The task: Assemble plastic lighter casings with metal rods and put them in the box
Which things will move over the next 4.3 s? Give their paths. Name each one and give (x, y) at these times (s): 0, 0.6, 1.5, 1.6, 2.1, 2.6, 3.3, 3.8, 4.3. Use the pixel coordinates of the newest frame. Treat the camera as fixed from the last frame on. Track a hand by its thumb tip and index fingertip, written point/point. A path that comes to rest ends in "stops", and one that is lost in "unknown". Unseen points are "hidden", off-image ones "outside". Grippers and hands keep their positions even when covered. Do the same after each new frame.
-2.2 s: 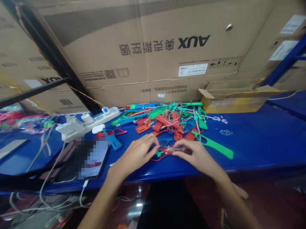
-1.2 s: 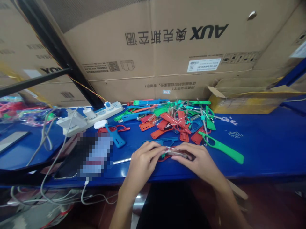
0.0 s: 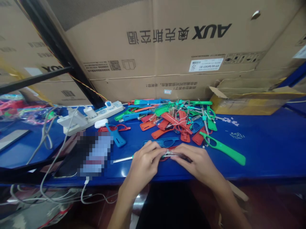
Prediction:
small screwdriver with dark red handle: (181, 156) (181, 159) (178, 164) (178, 164) (181, 153) (185, 146) (182, 152) hidden hidden
left hand: (163, 152)/(169, 153) (164, 151)/(168, 152) (164, 152)/(168, 156) (164, 152)/(169, 156) (160, 158)/(159, 145) (162, 159)/(163, 151) stops
right hand: (174, 158)/(170, 155) (175, 156)/(171, 154) (173, 159)/(171, 158) (173, 159)/(171, 158) (177, 151)/(174, 147) (179, 149)/(176, 147) (179, 154)/(174, 148) (176, 159)/(171, 155) (179, 156)/(176, 153)

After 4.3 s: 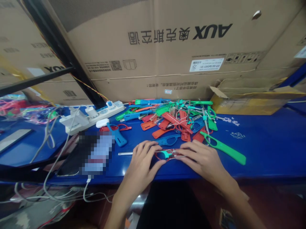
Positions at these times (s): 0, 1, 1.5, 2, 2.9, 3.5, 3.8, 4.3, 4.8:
red lighter body with metal rod and green trigger: (166, 154) (165, 159) (154, 169) (154, 169) (162, 159) (164, 158) stops
red casing cover half: (198, 136) (198, 138) (215, 206) (169, 168) (173, 157) stops
small screwdriver with dark red handle: hidden hidden (281, 218) (195, 203) (192, 163) (189, 166) (188, 163) hidden hidden
left hand: (163, 160)/(163, 150) (158, 155)/(158, 143) (153, 184)/(166, 160) (173, 162)/(173, 153) (153, 156)/(156, 151) (151, 156)/(157, 151) stops
right hand: (179, 155)/(176, 152) (195, 125)/(191, 121) (224, 190)/(222, 185) (182, 186)/(183, 167) (192, 160)/(184, 150) (188, 162)/(181, 153) (187, 160)/(182, 153) (186, 161)/(182, 154) (187, 160)/(178, 152)

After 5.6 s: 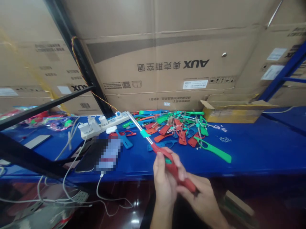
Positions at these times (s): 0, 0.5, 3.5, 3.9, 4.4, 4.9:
red lighter body with metal rod and green trigger: (166, 159) (166, 165) (148, 138) (145, 134) stops
red casing cover half: (175, 170) (170, 184) (150, 145) (148, 140) stops
small screwdriver with dark red handle: hidden (176, 121) (245, 143) (174, 151) (166, 152) (166, 152)
left hand: (159, 151)/(171, 152) (175, 164)/(179, 170) (148, 134)/(151, 137) (147, 131)/(147, 133) stops
right hand: (179, 189)/(178, 188) (159, 121)/(156, 130) (237, 141)/(235, 140) (165, 147)/(163, 152) (157, 150)/(153, 154) (157, 149)/(154, 154)

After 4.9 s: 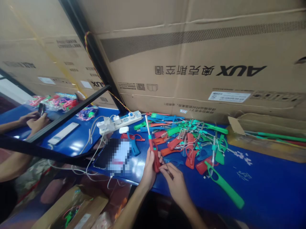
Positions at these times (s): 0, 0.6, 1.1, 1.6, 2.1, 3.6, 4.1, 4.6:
red lighter body with metal rod and green trigger: (153, 149) (153, 151) (156, 159) (161, 176) (161, 178) (159, 170) stops
red casing cover half: (155, 158) (155, 160) (162, 168) (171, 180) (174, 184) (170, 175) stops
small screwdriver with dark red handle: (170, 174) (170, 175) (175, 174) (195, 186) hidden (199, 188) (202, 175) (197, 175)
left hand: (153, 150)/(156, 148) (155, 155)/(154, 146) (159, 165)/(161, 158) (147, 190)/(149, 184) (179, 199)/(181, 192) (174, 184)/(186, 179) stops
right hand: (161, 169)/(158, 172) (160, 170)/(159, 171) (168, 174)/(165, 169) (184, 186)/(182, 179) (180, 181)/(179, 177) (192, 180)/(192, 171) (192, 174)/(191, 175) (190, 174)/(188, 173)

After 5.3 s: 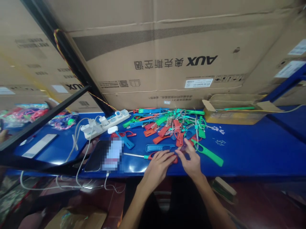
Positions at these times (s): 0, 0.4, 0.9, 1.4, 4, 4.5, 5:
right hand: (178, 151)/(180, 140) (186, 150)/(181, 142) (181, 153)/(176, 145) (181, 150)/(176, 142) (176, 154)/(169, 150) (176, 153)/(170, 147) (181, 150)/(177, 145)

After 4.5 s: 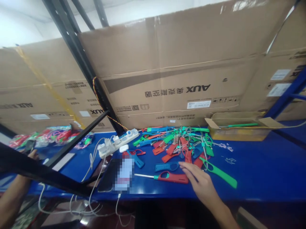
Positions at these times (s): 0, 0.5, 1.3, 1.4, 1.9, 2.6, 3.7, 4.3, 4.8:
small screwdriver with dark red handle: hidden hidden (189, 167) (189, 167) (189, 167) (189, 168) (187, 169) (187, 170) (196, 171)
right hand: (186, 169)/(179, 163) (190, 167)/(185, 161) (189, 167)/(185, 159) (189, 166)/(183, 157) (191, 167)/(185, 160) (191, 171)/(182, 161) (189, 173)/(183, 161) (185, 171)/(182, 170) (190, 171)/(193, 170)

